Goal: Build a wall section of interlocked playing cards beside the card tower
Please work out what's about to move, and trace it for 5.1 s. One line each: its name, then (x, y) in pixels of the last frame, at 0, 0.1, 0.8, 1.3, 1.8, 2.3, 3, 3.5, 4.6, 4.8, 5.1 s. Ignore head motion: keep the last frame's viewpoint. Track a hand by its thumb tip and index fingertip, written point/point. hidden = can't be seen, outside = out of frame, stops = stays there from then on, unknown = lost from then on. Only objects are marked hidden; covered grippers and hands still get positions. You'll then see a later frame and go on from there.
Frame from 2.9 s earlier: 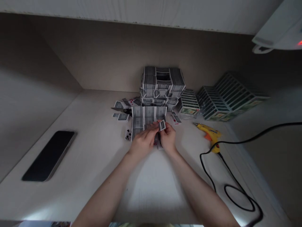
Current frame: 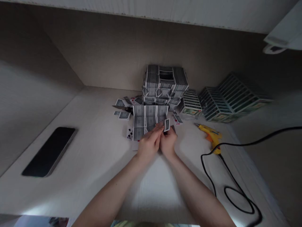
seven of spades playing card: (166, 125) (165, 125) (158, 122) (162, 124) (150, 123) (149, 126) (146, 129) (145, 128) (146, 128) (146, 129) (153, 124)
left hand: (159, 136)/(166, 129) (158, 136)/(165, 127) (153, 129)/(155, 125) (158, 133)/(160, 126) (148, 123)/(147, 124) (149, 125)/(147, 129) (156, 130)/(156, 126) (155, 127)/(154, 126) (152, 122)/(154, 123) (153, 122)/(154, 122) (149, 121)/(148, 118)
right hand: (161, 128)/(159, 130) (160, 128)/(159, 128) (159, 126)/(157, 128) (161, 127)/(159, 129) (158, 126)/(155, 132) (154, 127)/(153, 138) (151, 131)/(152, 140) (148, 134)/(149, 142) (154, 128)/(151, 135) (151, 129)/(150, 132) (158, 124)/(156, 124)

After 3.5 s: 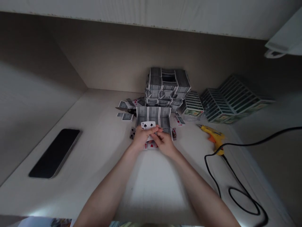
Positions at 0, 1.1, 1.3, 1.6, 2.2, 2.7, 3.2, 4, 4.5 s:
seven of spades playing card: (149, 129) (150, 129) (150, 130) (156, 125) (155, 126) (155, 126) (155, 129) (157, 132) (157, 133)
left hand: (159, 128)/(158, 127) (156, 123)/(158, 124) (157, 123)/(158, 123) (152, 122)/(151, 119) (153, 123)/(151, 115) (153, 124)/(151, 116) (151, 124)/(151, 123) (152, 125)/(152, 125) (152, 126)/(153, 126)
right hand: (152, 134)/(153, 142) (158, 128)/(155, 136) (155, 130)/(154, 133) (161, 125)/(159, 125) (161, 126)/(163, 116) (161, 126)/(162, 117) (160, 127)/(160, 119) (162, 126)/(159, 125) (162, 127)/(159, 125)

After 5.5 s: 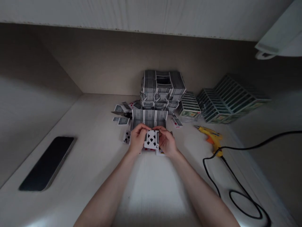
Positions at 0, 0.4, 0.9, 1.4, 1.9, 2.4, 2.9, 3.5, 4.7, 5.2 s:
left hand: (146, 130)/(149, 131) (147, 132)/(150, 134) (145, 128)/(150, 125) (152, 128)/(150, 128) (153, 129)/(152, 130) (153, 128)/(152, 132) (154, 129)/(153, 130) (153, 129)/(154, 129) (150, 126)/(150, 127) (150, 127)/(150, 127)
right hand: (160, 130)/(156, 129) (154, 130)/(156, 140) (156, 129)/(154, 137) (150, 134)/(148, 137) (151, 133)/(149, 139) (153, 131)/(150, 138) (153, 132)/(151, 138) (154, 132)/(150, 134) stops

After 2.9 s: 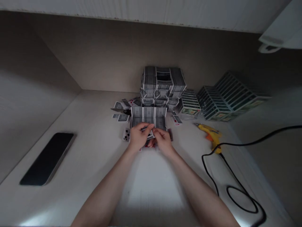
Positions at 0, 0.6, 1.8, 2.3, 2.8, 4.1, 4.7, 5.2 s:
right hand: (153, 129)/(150, 135) (153, 129)/(149, 131) (153, 129)/(150, 129) (153, 129)/(150, 130) (153, 129)/(150, 129) (153, 129)/(152, 130) (158, 126)/(157, 128) (153, 131)/(151, 129)

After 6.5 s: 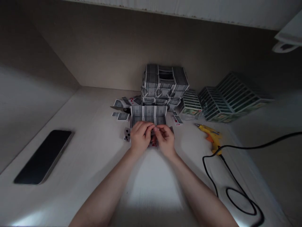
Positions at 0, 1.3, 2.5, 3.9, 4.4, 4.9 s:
left hand: (152, 127)/(154, 127) (150, 125)/(151, 126) (151, 125)/(153, 120) (147, 124)/(150, 118) (154, 128)/(154, 126) (152, 127)/(153, 126)

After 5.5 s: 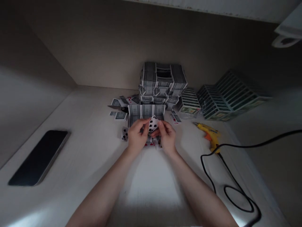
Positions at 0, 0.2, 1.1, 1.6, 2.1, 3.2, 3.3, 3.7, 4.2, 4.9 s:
seven of spades playing card: (153, 124) (153, 124) (150, 125) (151, 124) (151, 125) (151, 124) (149, 125) (149, 128) (149, 129) (149, 132)
left hand: (149, 124)/(151, 121) (150, 125)/(153, 119) (150, 122)/(146, 119) (153, 124)/(149, 120) (151, 124)/(150, 124) (145, 122)/(148, 119) (144, 122)/(146, 122) (143, 125)/(146, 123) stops
right hand: (160, 122)/(158, 124) (160, 123)/(155, 129) (157, 124)/(158, 124) (158, 123)/(158, 126) (158, 125)/(157, 120) (152, 127)/(155, 122) stops

